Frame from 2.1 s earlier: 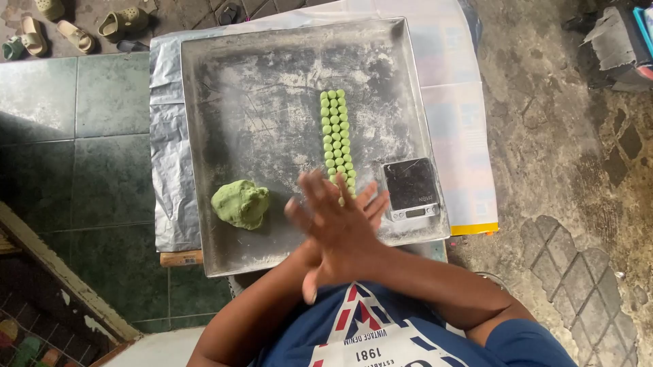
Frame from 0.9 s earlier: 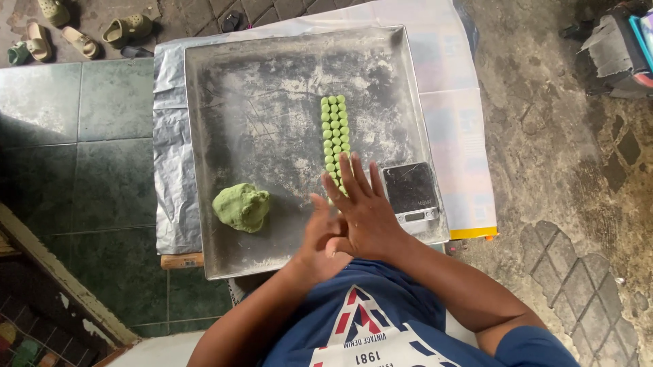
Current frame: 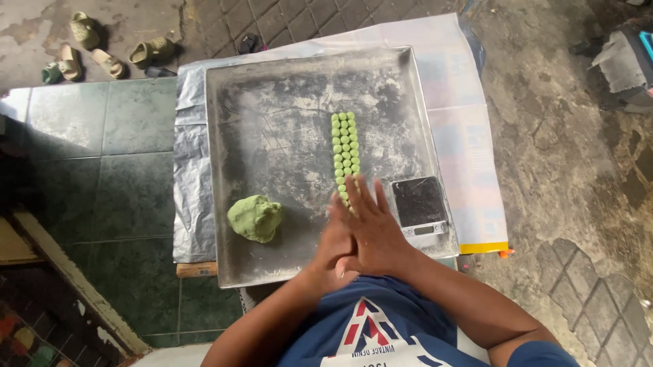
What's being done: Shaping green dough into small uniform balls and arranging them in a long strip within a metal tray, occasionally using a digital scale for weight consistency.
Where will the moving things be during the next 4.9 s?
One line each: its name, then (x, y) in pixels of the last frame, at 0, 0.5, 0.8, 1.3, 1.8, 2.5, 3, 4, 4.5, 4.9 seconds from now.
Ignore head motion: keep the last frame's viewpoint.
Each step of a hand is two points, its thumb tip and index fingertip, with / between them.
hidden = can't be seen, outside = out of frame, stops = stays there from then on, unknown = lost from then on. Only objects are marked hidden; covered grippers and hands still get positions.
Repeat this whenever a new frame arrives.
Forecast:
left hand: (317, 200)/(376, 194) (358, 238)/(359, 217) (325, 201)/(379, 193) (303, 196)/(362, 185) (306, 200)/(370, 192) (334, 203)/(382, 191) (313, 201)/(372, 187) (303, 194)/(364, 175) (310, 203)/(368, 187) (326, 206)/(380, 191)
right hand: (336, 271)/(335, 196) (338, 261)/(332, 189) (327, 296)/(310, 225) (341, 280)/(323, 217) (333, 259)/(329, 202) (319, 333)/(299, 248) (319, 335)/(293, 249) (320, 319)/(291, 251) (327, 312)/(303, 239) (319, 331)/(288, 252)

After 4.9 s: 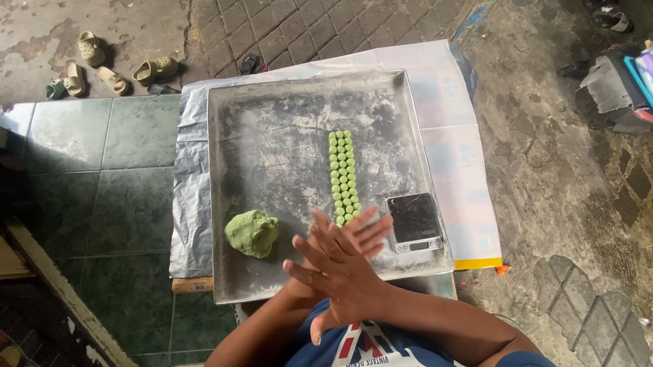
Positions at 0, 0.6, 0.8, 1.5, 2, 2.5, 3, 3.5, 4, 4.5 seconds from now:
left hand: (323, 221)/(376, 206) (290, 209)/(355, 199) (318, 292)/(319, 211) (306, 223)/(365, 205) (297, 215)/(357, 203) (318, 225)/(372, 214) (302, 222)/(355, 211) (296, 219)/(353, 212) (290, 211)/(356, 204) (291, 214)/(362, 209)
right hand: (316, 345)/(285, 266) (324, 312)/(310, 241) (325, 297)/(314, 229) (325, 331)/(299, 262) (324, 329)/(297, 259) (327, 320)/(298, 257) (325, 293)/(309, 223) (321, 304)/(306, 231) (319, 277)/(303, 227) (328, 275)/(318, 211)

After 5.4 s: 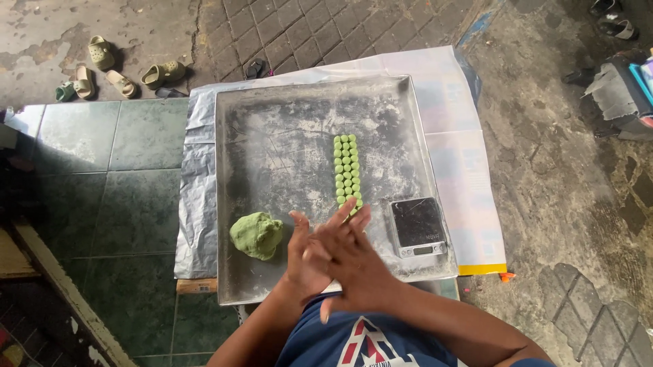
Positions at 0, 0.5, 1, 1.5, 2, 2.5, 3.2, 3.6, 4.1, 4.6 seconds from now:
left hand: (294, 213)/(356, 200) (295, 218)/(357, 202) (303, 222)/(359, 212) (310, 220)/(371, 214) (301, 218)/(363, 207) (323, 285)/(325, 214) (319, 215)/(376, 207) (316, 213)/(372, 204) (310, 226)/(348, 204) (316, 227)/(360, 206)
right hand: (323, 321)/(303, 251) (328, 314)/(315, 241) (322, 299)/(324, 234) (328, 298)/(330, 223) (330, 288)/(326, 214) (324, 306)/(312, 239) (319, 333)/(300, 262) (314, 337)/(300, 257) (317, 334)/(301, 255) (318, 348)/(291, 268)

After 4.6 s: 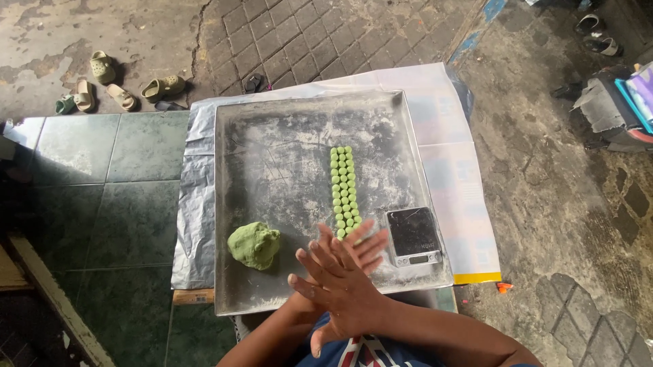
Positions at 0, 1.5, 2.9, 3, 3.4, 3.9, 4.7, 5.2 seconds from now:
large green dough lump: (254, 246) (254, 246) (254, 246) (254, 246) (254, 246) (258, 237) (247, 233) (254, 248)
left hand: (314, 237)/(357, 217) (335, 244)/(344, 233) (342, 250)/(335, 247) (342, 251)/(336, 246) (340, 250)/(336, 241) (286, 249)/(261, 215) (250, 225)/(237, 222) (288, 250)/(254, 221)
right hand: (315, 358)/(289, 278) (373, 249)/(375, 220) (369, 254)/(370, 232) (369, 253)/(371, 232) (367, 256)/(367, 235) (344, 282)/(346, 270) (340, 278)/(343, 272) (341, 277)/(344, 271)

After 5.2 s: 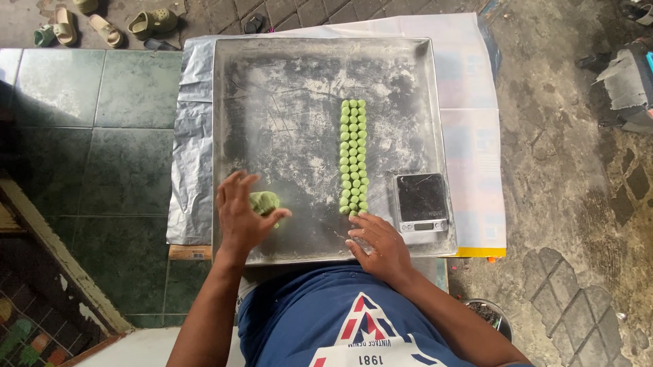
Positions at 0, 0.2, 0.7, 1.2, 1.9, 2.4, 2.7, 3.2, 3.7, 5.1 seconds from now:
small green dough piece: hidden hidden hidden (285, 207) (339, 229) (374, 226) (381, 218) (413, 205) (421, 208) (398, 205)
left hand: (292, 210)/(257, 177) (285, 219)/(273, 198) (283, 211)/(279, 204) (287, 207)/(279, 205) (277, 208)/(275, 199) (277, 211)/(274, 198) (276, 211)/(274, 198) (292, 209)/(276, 196) (300, 217)/(273, 194) (290, 199)/(278, 170)
right hand: (346, 241)/(350, 235) (345, 240)/(348, 235) (333, 229)/(331, 225) (290, 207)/(287, 201) (342, 220)/(341, 218) (375, 207)/(367, 220) (377, 221)/(374, 209) (417, 198)/(408, 199) (416, 197)/(430, 191) (400, 206)/(403, 204)

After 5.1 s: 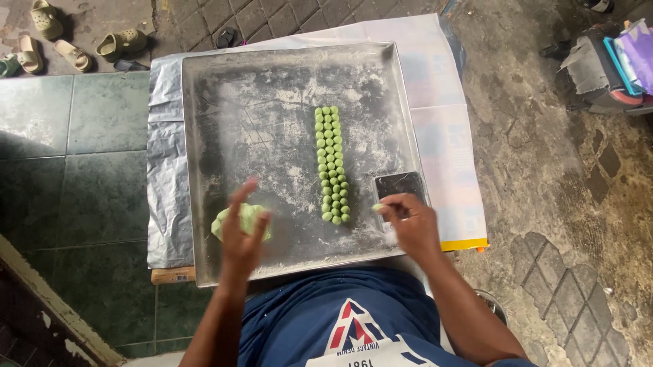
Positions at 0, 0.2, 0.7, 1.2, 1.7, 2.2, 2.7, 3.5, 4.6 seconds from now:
left hand: (268, 211)/(254, 182) (317, 203)/(349, 192) (291, 243)/(268, 202) (276, 200)/(339, 191) (255, 197)/(318, 179) (262, 198)/(327, 186) (265, 197)/(331, 188) (272, 196)/(338, 178) (297, 210)/(359, 196)
right hand: (379, 207)/(383, 205) (316, 233)/(320, 234) (313, 191)/(344, 172) (291, 357)/(246, 280) (293, 335)/(254, 257) (304, 297)/(278, 230) (298, 271)/(288, 210) (298, 324)/(268, 254) (309, 267)/(300, 194)

